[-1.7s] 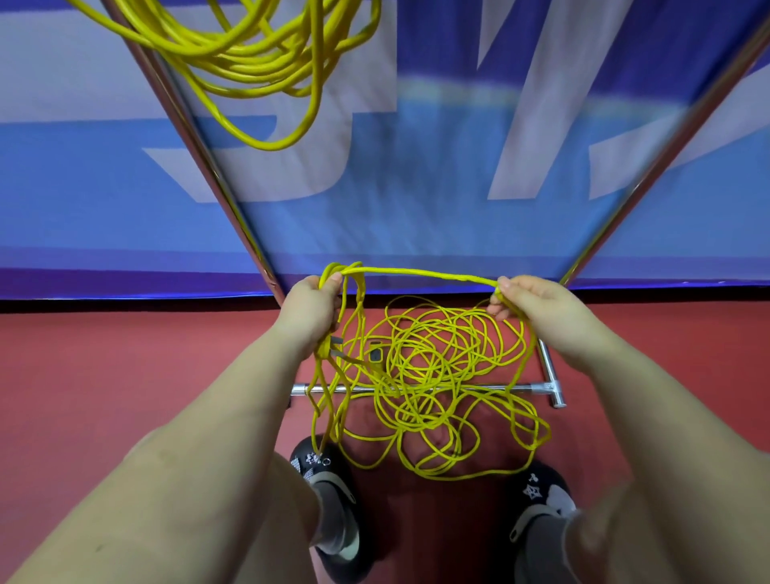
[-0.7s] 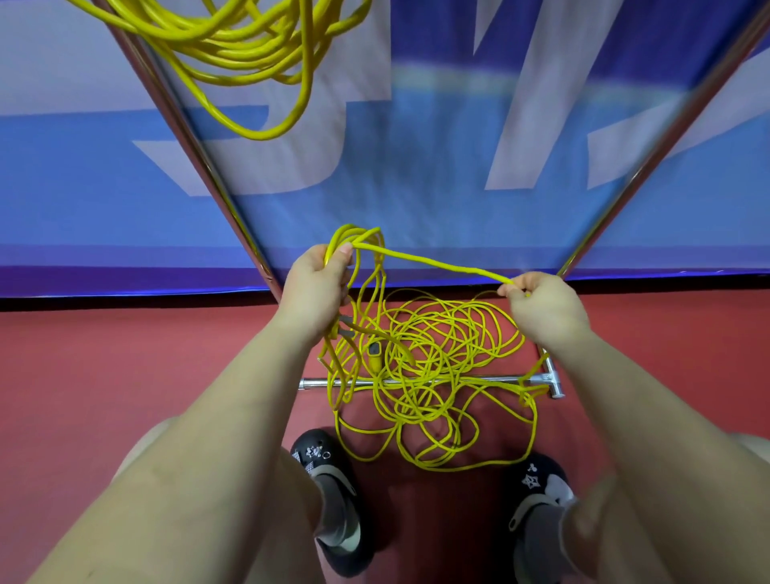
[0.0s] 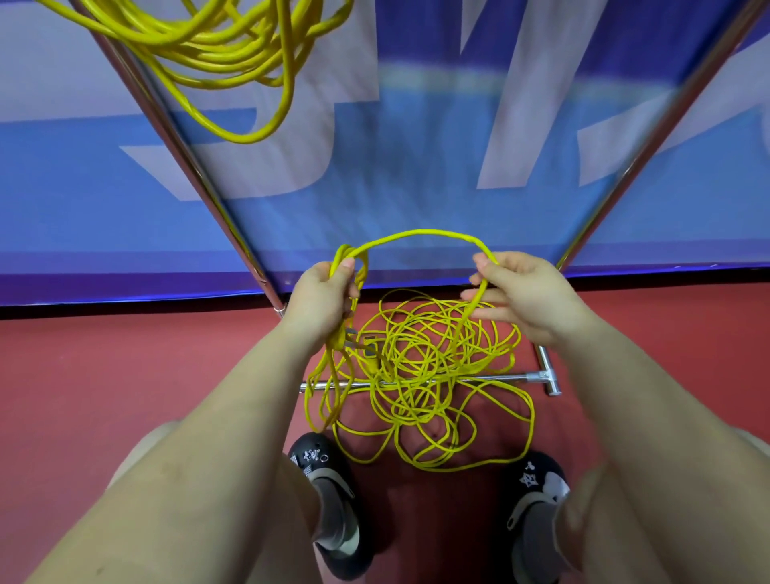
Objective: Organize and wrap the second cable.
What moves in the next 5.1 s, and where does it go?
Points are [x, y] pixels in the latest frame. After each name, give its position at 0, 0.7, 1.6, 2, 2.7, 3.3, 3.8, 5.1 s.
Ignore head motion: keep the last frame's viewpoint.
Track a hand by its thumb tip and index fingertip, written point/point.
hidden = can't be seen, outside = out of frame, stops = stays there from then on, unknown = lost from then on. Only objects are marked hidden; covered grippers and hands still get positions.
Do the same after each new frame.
yellow extension cable: [346, 315] [396, 332] [365, 318] [331, 318] [331, 330] [333, 336] [376, 304] [418, 282]
left hand: [348, 256]/[351, 280] [411, 282]/[411, 299] [362, 254]/[369, 264] [316, 250]/[324, 259] [327, 271]/[332, 284] [347, 278]/[346, 285] [378, 312]/[370, 318] [439, 287]/[428, 328]
right hand: [475, 259]/[471, 264] [464, 240]/[450, 256] [425, 332]/[453, 338] [468, 336]/[478, 326] [502, 270]/[500, 278] [451, 337]/[448, 327] [495, 271]/[498, 276] [432, 304]/[449, 296]

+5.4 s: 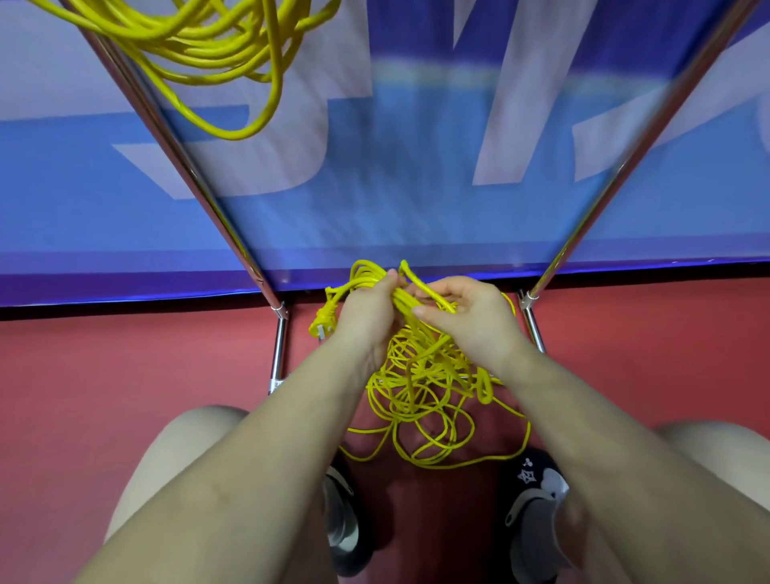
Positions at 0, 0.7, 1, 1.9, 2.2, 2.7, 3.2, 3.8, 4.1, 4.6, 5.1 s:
yellow extension cable: [407, 307] [357, 349] [358, 339] [379, 345] [400, 348] [379, 339] [356, 337] [341, 337] [320, 348] [335, 345] [346, 343]
left hand: [394, 271]/[407, 283] [361, 267]/[371, 285] [343, 251]/[344, 277] [391, 288]/[395, 298] [423, 288]/[431, 292] [389, 283]/[391, 299] [371, 275]/[377, 292] [344, 267]/[349, 283] [331, 278]/[337, 295] [342, 274]/[349, 291] [355, 267]/[363, 285]
right hand: [411, 308]/[416, 294] [470, 279]/[461, 283] [505, 283]/[507, 295] [456, 292]/[475, 294] [436, 280]/[445, 281] [510, 271]/[512, 274] [462, 301]/[466, 305] [444, 320]/[449, 320] [495, 292]/[490, 307] [507, 307]/[495, 313] [407, 351]/[406, 356]

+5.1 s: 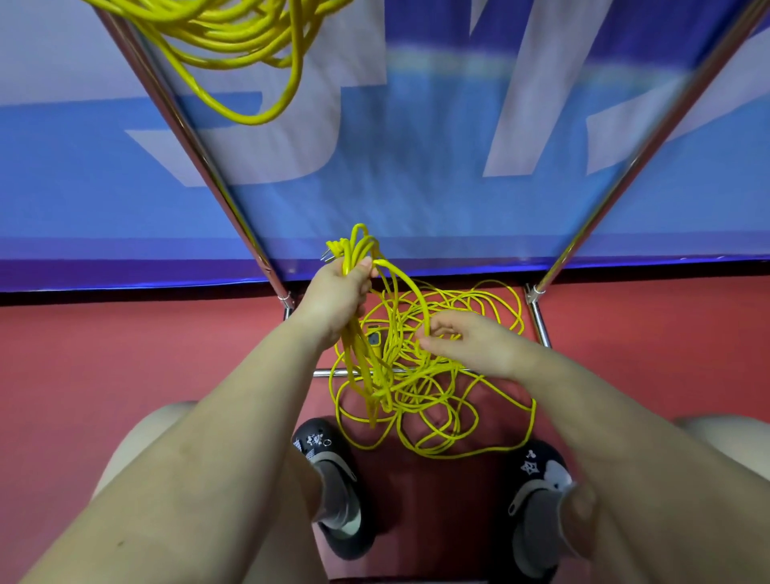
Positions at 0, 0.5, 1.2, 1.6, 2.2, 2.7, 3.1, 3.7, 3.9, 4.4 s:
yellow extension cable: [356, 331] [353, 332] [373, 338] [384, 338] [379, 336] [358, 329] [342, 335] [393, 347] [380, 340] [358, 330]
left hand: [366, 256]/[374, 274] [363, 256]/[370, 273] [401, 268]/[409, 285] [412, 278]/[423, 297] [387, 266]/[396, 271] [353, 242]/[367, 247] [369, 246]/[378, 259] [424, 287]/[438, 300] [393, 263]/[406, 276] [335, 242]/[340, 260]
right hand: [417, 340]/[416, 345] [456, 282]/[457, 269] [428, 282]/[436, 252] [452, 259]/[449, 256] [404, 311]/[408, 304] [434, 305]/[426, 298] [457, 261]/[455, 273] [456, 253]/[440, 271] [420, 295]/[403, 335] [425, 369]/[448, 379]

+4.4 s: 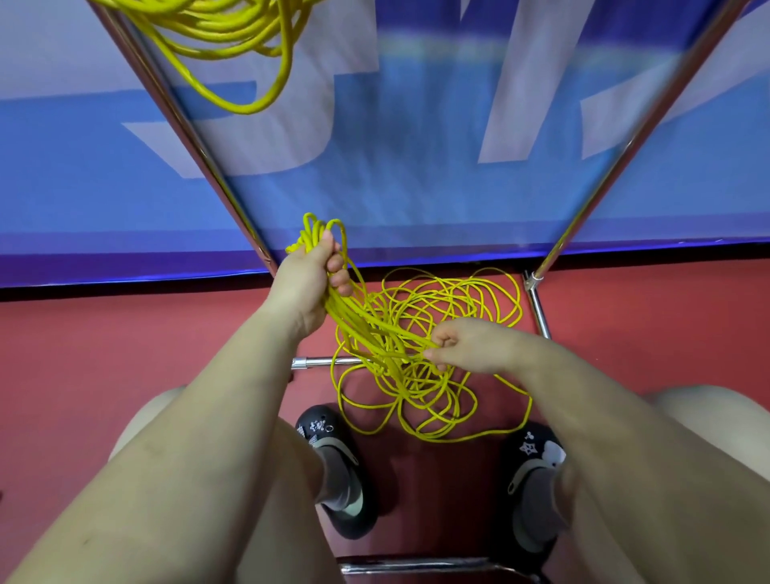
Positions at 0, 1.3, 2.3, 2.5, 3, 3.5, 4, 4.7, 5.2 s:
yellow extension cable: [355, 315] [389, 327] [377, 317] [368, 317] [343, 309] [364, 328] [388, 330] [348, 309] [340, 314]
left hand: [331, 230]/[336, 247] [402, 274]/[407, 272] [364, 246]/[374, 243] [350, 243]/[359, 239] [319, 239]/[331, 240] [371, 257]/[379, 271] [409, 284]/[420, 284] [337, 234]/[349, 234] [326, 234]/[338, 240]
right hand: [421, 352]/[444, 362] [451, 252]/[450, 251] [415, 348]/[426, 329] [410, 351]/[431, 351] [449, 324]/[452, 321] [453, 238]/[453, 246] [476, 225]/[463, 235] [449, 329]/[459, 329] [450, 254]/[435, 256]

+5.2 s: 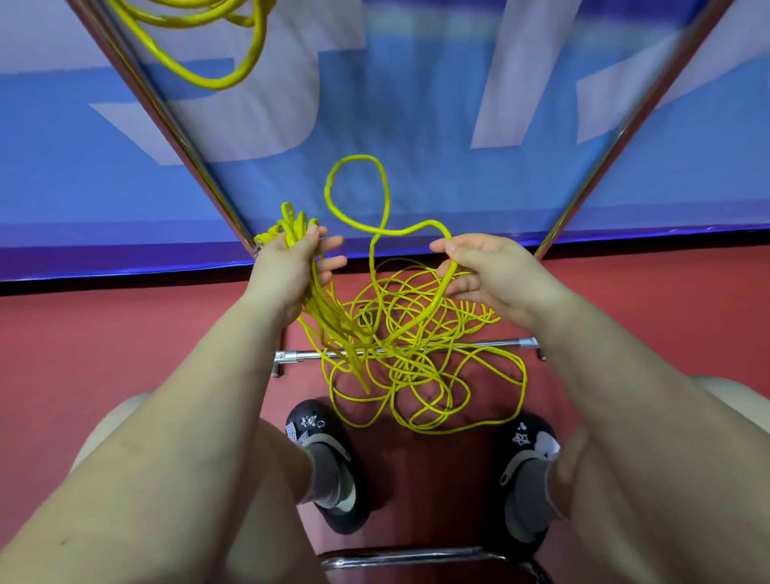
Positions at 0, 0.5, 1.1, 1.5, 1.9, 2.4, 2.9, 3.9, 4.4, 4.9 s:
yellow extension cable: [327, 307] [353, 325] [367, 321] [367, 317] [352, 306] [350, 305] [401, 266] [395, 299] [378, 303] [354, 295]
left hand: [312, 223]/[325, 229] [359, 243]/[368, 255] [369, 244]/[387, 253] [357, 240]/[378, 246] [311, 212]/[333, 231] [396, 249]/[362, 272] [409, 302]/[382, 300] [288, 219]/[276, 234] [305, 199]/[299, 217] [308, 192]/[311, 225]
right hand: [442, 243]/[426, 245] [441, 247]/[420, 248] [395, 289]/[383, 301] [383, 306]/[406, 331] [431, 351]/[444, 351] [399, 294]/[454, 192] [407, 297]/[408, 267] [486, 268]/[498, 271] [448, 298]/[479, 246] [363, 324]/[374, 291]

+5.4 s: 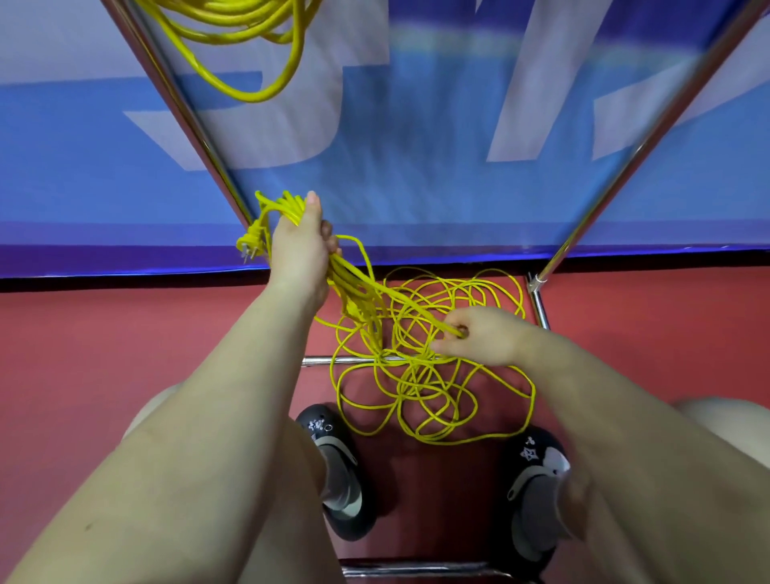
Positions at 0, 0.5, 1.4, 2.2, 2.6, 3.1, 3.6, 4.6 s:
yellow extension cable: [346, 283] [322, 295] [407, 350] [387, 334] [373, 322] [382, 329] [400, 326] [396, 350]
left hand: [310, 195]/[315, 217] [309, 216]/[303, 238] [424, 310]/[432, 314] [387, 276]/[392, 279] [356, 260]/[361, 261] [381, 267]/[387, 268] [415, 292]/[414, 298] [393, 285]/[404, 289]
right hand: [430, 344]/[461, 343] [475, 286]/[476, 288] [479, 258]/[474, 261] [407, 348]/[421, 347] [423, 319]/[423, 320] [433, 298]/[427, 289] [478, 254]/[478, 248] [433, 285]/[436, 277]

